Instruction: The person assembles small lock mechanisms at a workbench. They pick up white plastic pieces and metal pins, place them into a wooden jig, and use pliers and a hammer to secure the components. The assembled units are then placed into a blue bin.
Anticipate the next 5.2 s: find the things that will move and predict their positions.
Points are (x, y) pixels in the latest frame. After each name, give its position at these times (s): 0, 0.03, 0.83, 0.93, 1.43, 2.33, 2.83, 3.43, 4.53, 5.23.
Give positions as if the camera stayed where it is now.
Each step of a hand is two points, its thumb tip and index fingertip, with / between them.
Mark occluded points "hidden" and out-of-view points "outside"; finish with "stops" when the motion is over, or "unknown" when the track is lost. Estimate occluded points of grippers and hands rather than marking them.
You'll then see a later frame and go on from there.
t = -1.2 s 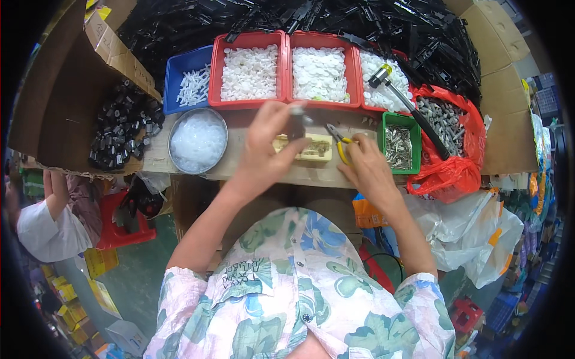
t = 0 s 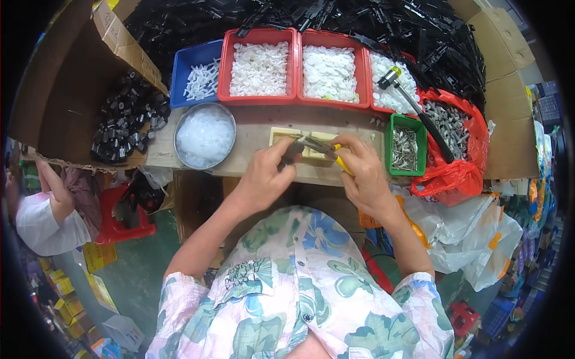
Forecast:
yellow-handled pliers: (329, 151) (328, 150) (334, 165) (347, 148) (346, 139) stops
black lock assembly with white tip: (291, 153) (290, 152) (278, 193) (258, 199) hidden hidden hidden hidden hidden hidden
small black and silver lock cap: hidden hidden hidden hidden hidden (148, 134) (163, 130) (238, 142) (276, 147) (280, 141)
long black lock body: hidden hidden hidden hidden hidden (250, 32) (254, 23) (299, 143) stops
left hand: (292, 163)/(293, 154) (293, 162)/(293, 154) (296, 174)/(288, 198) (271, 194)/(258, 209) (167, 155)/(163, 152) (151, 131)/(149, 133) (165, 134)/(161, 126) (234, 145)/(235, 133) (277, 149)/(284, 145) (273, 139)/(270, 133)
right hand: (342, 167)/(337, 156) (340, 167)/(336, 157) (347, 179)/(346, 171) (354, 167)/(354, 158) (348, 155)/(353, 138) (250, 33)/(251, 28) (265, 26)/(264, 25) (308, 152)/(307, 149) (289, 157)/(286, 135) (289, 150)/(287, 138)

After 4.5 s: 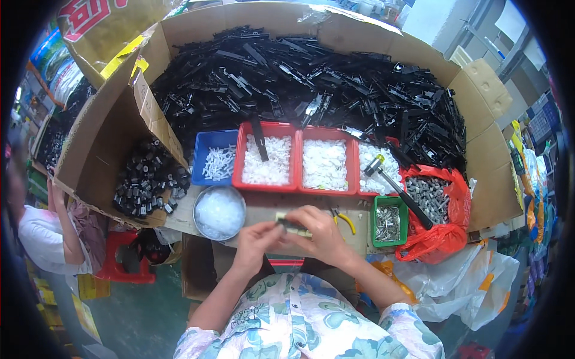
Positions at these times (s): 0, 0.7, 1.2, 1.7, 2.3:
left hand: (280, 229)/(286, 226) (277, 219)/(275, 214) (283, 219)/(277, 215) (273, 199)/(270, 192) (273, 170)/(273, 167)
right hand: (290, 237)/(288, 220) (290, 230)/(289, 220) (291, 228)/(289, 218) (378, 221)/(380, 216) (385, 223)/(387, 218)

